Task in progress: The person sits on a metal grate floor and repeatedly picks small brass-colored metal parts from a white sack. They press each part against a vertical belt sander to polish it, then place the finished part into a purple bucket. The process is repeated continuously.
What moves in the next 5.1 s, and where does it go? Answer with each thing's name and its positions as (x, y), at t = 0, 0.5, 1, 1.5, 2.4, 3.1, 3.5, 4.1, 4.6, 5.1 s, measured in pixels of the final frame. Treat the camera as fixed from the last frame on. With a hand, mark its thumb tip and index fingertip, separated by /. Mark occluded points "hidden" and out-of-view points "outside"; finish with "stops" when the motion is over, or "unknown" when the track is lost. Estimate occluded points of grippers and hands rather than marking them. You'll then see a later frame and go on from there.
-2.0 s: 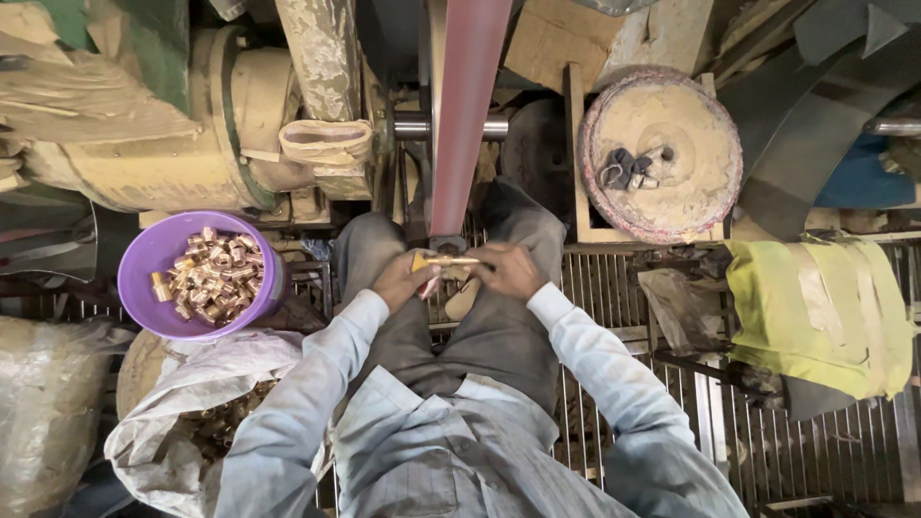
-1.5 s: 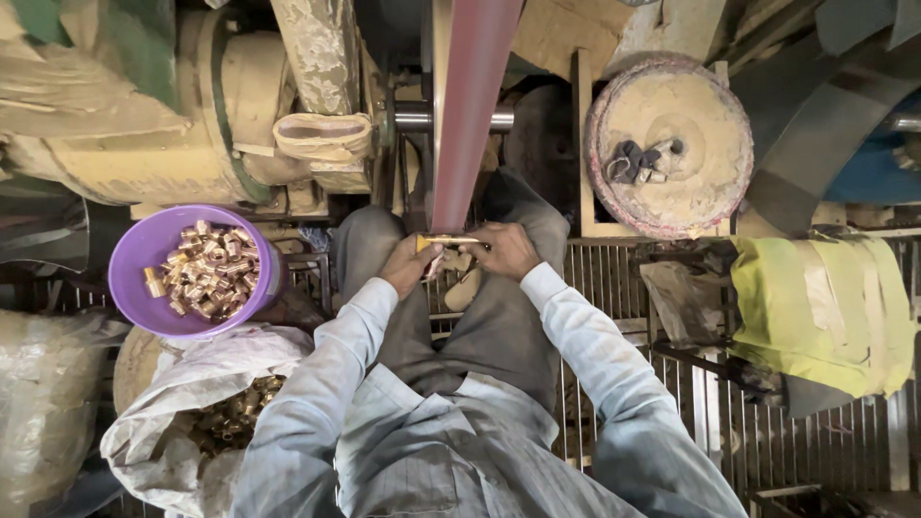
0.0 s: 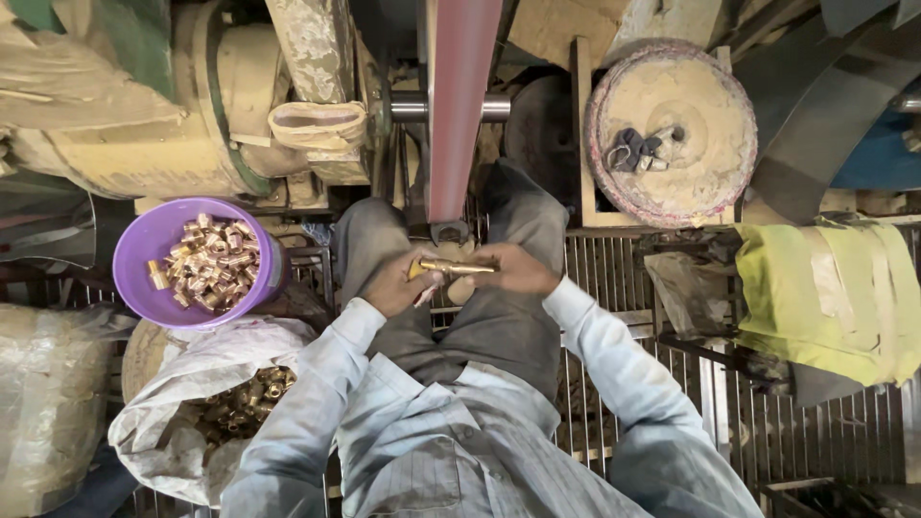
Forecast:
tapered metal holding rod: (472, 269) (461, 232) (464, 226) (466, 225) (464, 227) (457, 227) (475, 265) (480, 271) (458, 227) (458, 228)
small brass sleeve: (436, 265) (438, 232) (436, 227) (438, 228) (436, 228) (437, 227) (442, 266) (448, 269) (437, 229) (436, 227)
small yellow and red hand tool: (417, 270) (422, 239) (422, 236) (423, 235) (422, 237) (422, 236) (424, 273) (425, 274) (421, 235) (419, 235)
left hand: (438, 277)/(440, 270) (440, 242)/(441, 237) (438, 234)/(443, 234) (440, 235)/(442, 235) (439, 235)/(441, 237) (440, 234)/(443, 237) (443, 279)/(440, 257) (445, 283)/(441, 263) (437, 239)/(443, 235) (437, 234)/(441, 237)
right hand: (467, 282)/(460, 267) (469, 240)/(469, 227) (460, 231)/(463, 224) (462, 233)/(464, 225) (461, 233)/(462, 225) (460, 225)/(469, 236) (481, 276)/(481, 265) (481, 279)/(488, 266) (469, 234)/(468, 222) (462, 235)/(463, 225)

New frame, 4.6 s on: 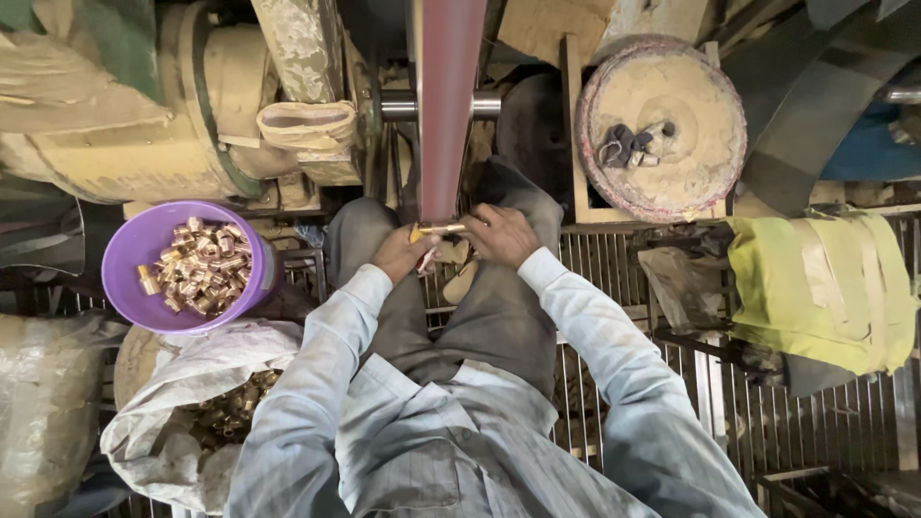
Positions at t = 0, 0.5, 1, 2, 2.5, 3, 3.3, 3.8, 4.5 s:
tapered metal holding rod: (455, 227) (455, 228) (456, 228) (463, 262) (454, 227) (456, 224) (454, 225) (470, 230) (400, 345)
small brass sleeve: (433, 230) (432, 228) (433, 229) (434, 262) (431, 227) (434, 226) (433, 227) (439, 231) (370, 334)
small yellow and red hand tool: (417, 236) (416, 236) (416, 235) (415, 269) (417, 236) (419, 234) (419, 234) (419, 238) (330, 328)
left hand: (434, 240)/(440, 235) (434, 235)/(437, 238) (433, 235)/(436, 236) (438, 276)/(429, 249) (436, 238)/(441, 230) (436, 233)/(441, 232) (437, 233)/(442, 234) (440, 236)/(444, 237) (355, 313)/(372, 318)
right hand: (466, 235)/(465, 222) (459, 236)/(460, 225) (454, 232)/(457, 227) (474, 271)/(468, 251) (470, 236)/(461, 220) (463, 230)/(462, 220) (459, 228)/(460, 224) (459, 223)/(463, 246) (391, 355)/(400, 336)

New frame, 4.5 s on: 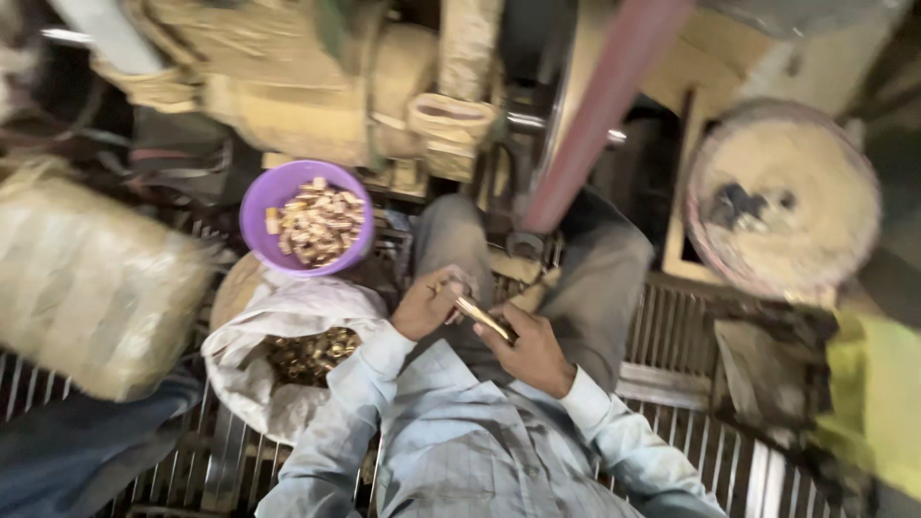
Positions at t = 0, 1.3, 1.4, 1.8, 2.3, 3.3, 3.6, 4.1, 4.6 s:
tapered metal holding rod: (491, 322) (476, 328) (473, 332) (460, 344) (435, 347) (475, 331) (480, 329) (500, 339) (517, 338)
small brass sleeve: hidden hidden hidden hidden (344, 337) (449, 325) (458, 322) (487, 334) (492, 327)
small yellow and red hand tool: (435, 289) hidden hidden hidden (324, 356) (425, 335) (417, 320) (448, 330) (476, 338)
left hand: (461, 282)/(470, 292) (271, 280)/(285, 289) (300, 315)/(302, 317) (319, 356)/(311, 333) (348, 349)/(340, 335) (450, 339)/(448, 307) (420, 299)/(425, 295) (481, 316)/(476, 316) (479, 302)/(481, 305)
right hand: (481, 329)/(491, 315) (477, 338)/(479, 352) (476, 341)/(479, 356) (458, 354)/(469, 356) (436, 358)/(433, 337) (478, 346)/(480, 323) (486, 340)/(490, 318) (492, 353)/(496, 330) (504, 347)/(502, 331)

